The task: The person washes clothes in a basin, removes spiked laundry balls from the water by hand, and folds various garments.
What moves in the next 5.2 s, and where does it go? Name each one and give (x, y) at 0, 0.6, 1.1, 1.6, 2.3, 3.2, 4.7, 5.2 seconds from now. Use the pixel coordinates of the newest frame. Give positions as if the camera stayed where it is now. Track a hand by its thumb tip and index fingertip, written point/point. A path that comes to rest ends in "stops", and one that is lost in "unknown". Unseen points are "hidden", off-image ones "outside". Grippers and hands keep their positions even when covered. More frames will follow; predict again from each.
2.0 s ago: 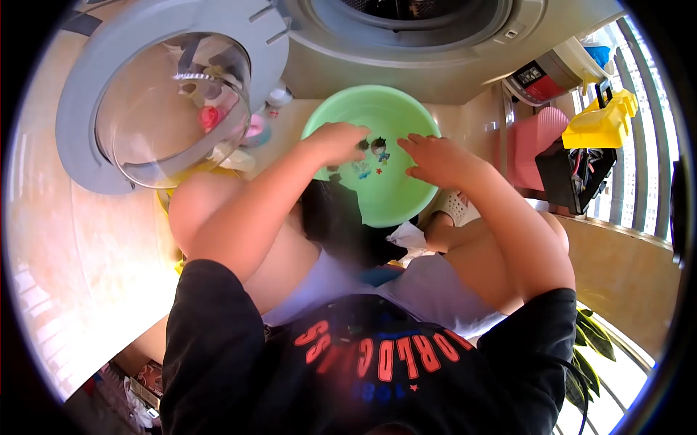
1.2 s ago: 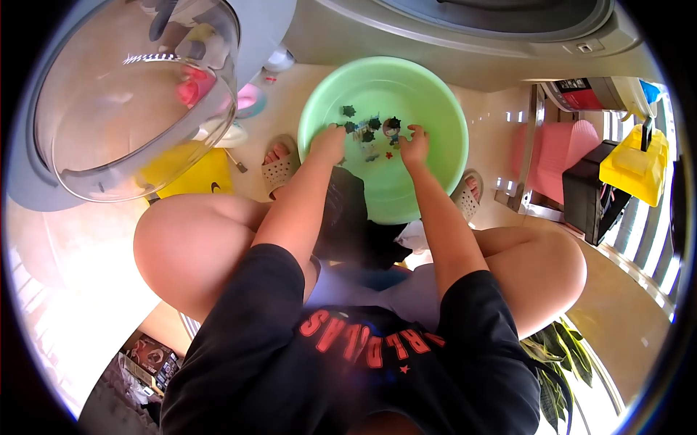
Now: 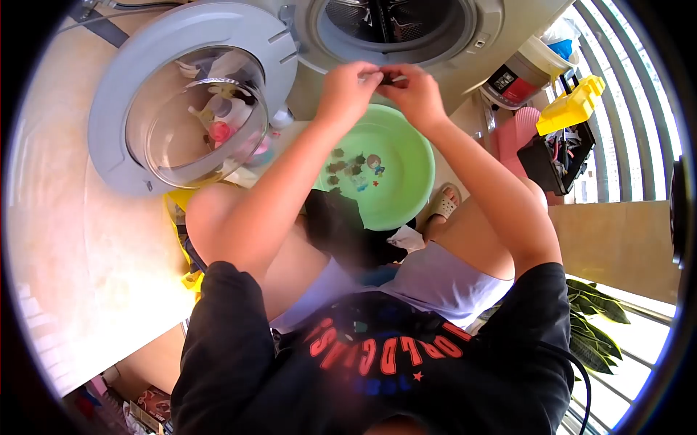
black spiked laundry ball: (387, 78) (420, 140) (436, 171) (433, 210) hidden hidden hidden hidden
black spiked laundry ball: hidden hidden hidden hidden hidden (372, 181) (392, 73) (423, 202)
left hand: (380, 76)/(375, 72) (405, 153)/(406, 136) (415, 186)/(421, 179) (421, 226)/(424, 232) (373, 170)/(382, 129) (345, 205)/(343, 194) (390, 86)/(388, 67) (402, 212)/(401, 217)
right hand: (381, 87)/(383, 72) (429, 154)/(431, 142) (436, 186)/(446, 191) (432, 225)/(435, 230) (425, 170)/(418, 139) (371, 182)/(371, 177) (403, 83)/(403, 68) (422, 212)/(432, 215)

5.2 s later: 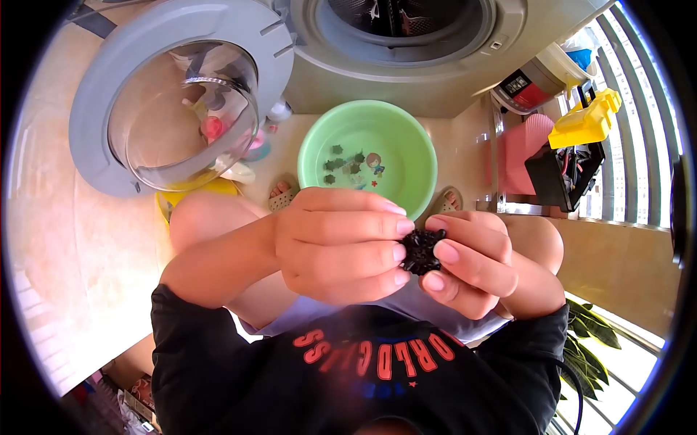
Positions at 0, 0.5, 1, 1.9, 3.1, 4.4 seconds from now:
black spiked laundry ball: (421, 250) (423, 325) (464, 167) hidden hidden hidden
left hand: (397, 256)/(394, 268) (394, 317)/(392, 330) (398, 197)/(410, 178) (345, 130)/(347, 129) (327, 154)/(330, 152) (351, 161)/(352, 165)
right hand: (420, 260)/(430, 271) (435, 324)/(422, 339) (424, 208)/(419, 211) (402, 173)/(406, 170) (357, 153)/(357, 153) (358, 157)/(356, 155)

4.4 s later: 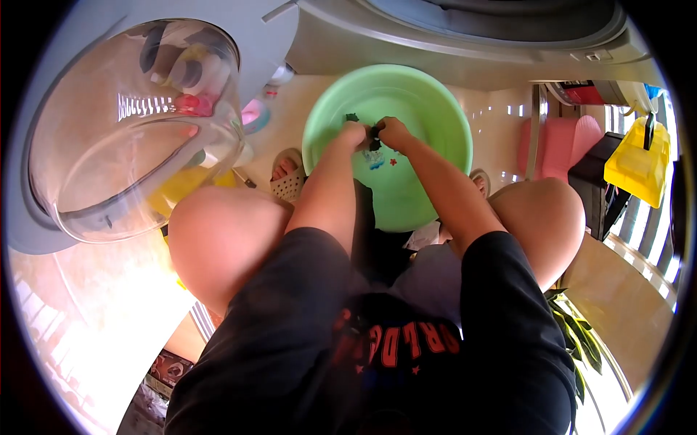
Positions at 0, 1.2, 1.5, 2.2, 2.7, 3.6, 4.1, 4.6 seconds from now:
black spiked laundry ball: (375, 132) outside outside hidden hidden hidden hidden hidden
black spiked laundry ball: (375, 145) (375, 145) (375, 145) (375, 145) (375, 145) (378, 147) (371, 148) (418, 158)
left hand: (369, 132)/(370, 136) outside outside (427, 278)/(468, 250) (410, 228)/(420, 215) (367, 143)/(370, 136) (365, 144)/(369, 141) (396, 134)/(399, 141)
right hand: (379, 133)/(376, 128) (492, 431)/outside outside (458, 297)/(464, 266) (439, 237)/(440, 225) (393, 131)/(389, 134) (391, 131)/(384, 142) (443, 136)/(423, 139)

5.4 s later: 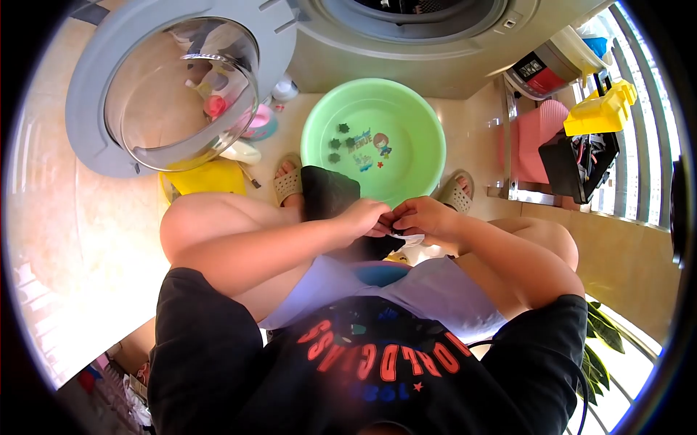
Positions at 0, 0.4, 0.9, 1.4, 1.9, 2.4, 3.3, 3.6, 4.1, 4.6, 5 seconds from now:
black spiked laundry ball: (350, 142) (350, 142) (350, 142) (350, 142) (350, 142) (350, 142) (358, 140) (361, 122) (386, 126) (413, 147) (400, 148)
left hand: (390, 207)/(394, 219) (393, 206)/(394, 226) (371, 125)/(388, 142) (340, 123)/(346, 132) (336, 128)/(333, 144) (323, 106)/(334, 124) (339, 124)/(351, 136) (340, 104)/(357, 117) (327, 90)/(368, 111) (361, 115)/(394, 133) (364, 121)/(386, 138)
right hand: (396, 223)/(394, 223) (398, 211)/(393, 216) (434, 129)/(411, 149) (424, 140)/(407, 162) (398, 180)/(397, 174) (355, 95)/(351, 111) (376, 118)/(360, 135) (386, 97)/(367, 116) (429, 81)/(387, 115) (452, 118)/(413, 134) (448, 122)/(411, 138)

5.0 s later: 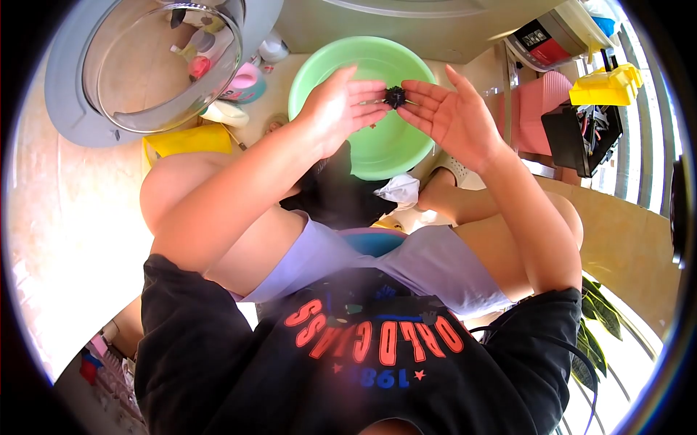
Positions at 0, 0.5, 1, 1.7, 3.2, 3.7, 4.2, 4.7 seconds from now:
black spiked laundry ball: (395, 97) (394, 128) (395, 111) hidden hidden hidden hidden hidden
black spiked laundry ball: (324, 116) (324, 116) (324, 116) hidden (334, 120) (341, 73) (376, 128) (393, 96)
left hand: (356, 66)/(381, 88) (363, 100)/(383, 121) (360, 99)/(375, 108) (344, 81)/(361, 92) (318, 93)/(331, 106) (339, 56)/(347, 61) (374, 106)/(388, 121) (366, 61)/(391, 86)
right hand: (450, 69)/(408, 87) (425, 98)/(399, 120) (418, 89)/(387, 101) (422, 78)/(392, 100) (339, 119)/(336, 117) (351, 76)/(345, 74) (383, 114)/(376, 120) (422, 74)/(405, 77)

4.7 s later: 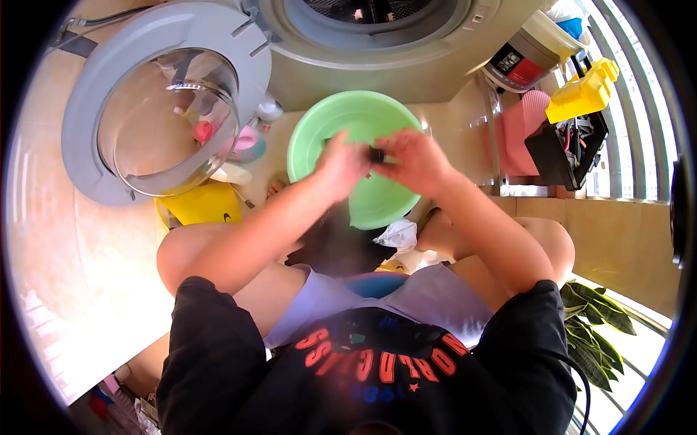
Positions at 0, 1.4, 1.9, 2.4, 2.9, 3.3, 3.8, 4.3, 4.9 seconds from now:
black spiked laundry ball: hidden hidden hidden (334, 140) (363, 140) hidden hidden hidden hidden
black spiked laundry ball: (327, 141) (327, 141) (325, 143) (342, 138) (403, 130) hidden hidden hidden hidden
small white garment: (397, 235) (397, 235) (397, 235) (397, 235) (397, 235) (397, 235) (397, 235) (396, 238) (396, 257)
black garment: (341, 240) (341, 240) (341, 240) (341, 240) (341, 240) (341, 240) (341, 240) (341, 240) (341, 265)
left hand: (349, 124)/(375, 143) (325, 155)/(319, 150) (333, 160)/(331, 157) (330, 143)/(333, 132) (364, 137)/(365, 135) (375, 59)/(355, 46) (343, 160)/(346, 126) (327, 193)/(345, 167) (340, 254)/(342, 230)
right hand: (400, 130)/(385, 134) (363, 115)/(366, 101) (323, 151)/(324, 142) (338, 133)/(338, 130) (397, 124)/(400, 126) (388, 77)/(387, 83) (408, 197)/(412, 192) (419, 247)/(408, 234) (396, 250)/(397, 249)

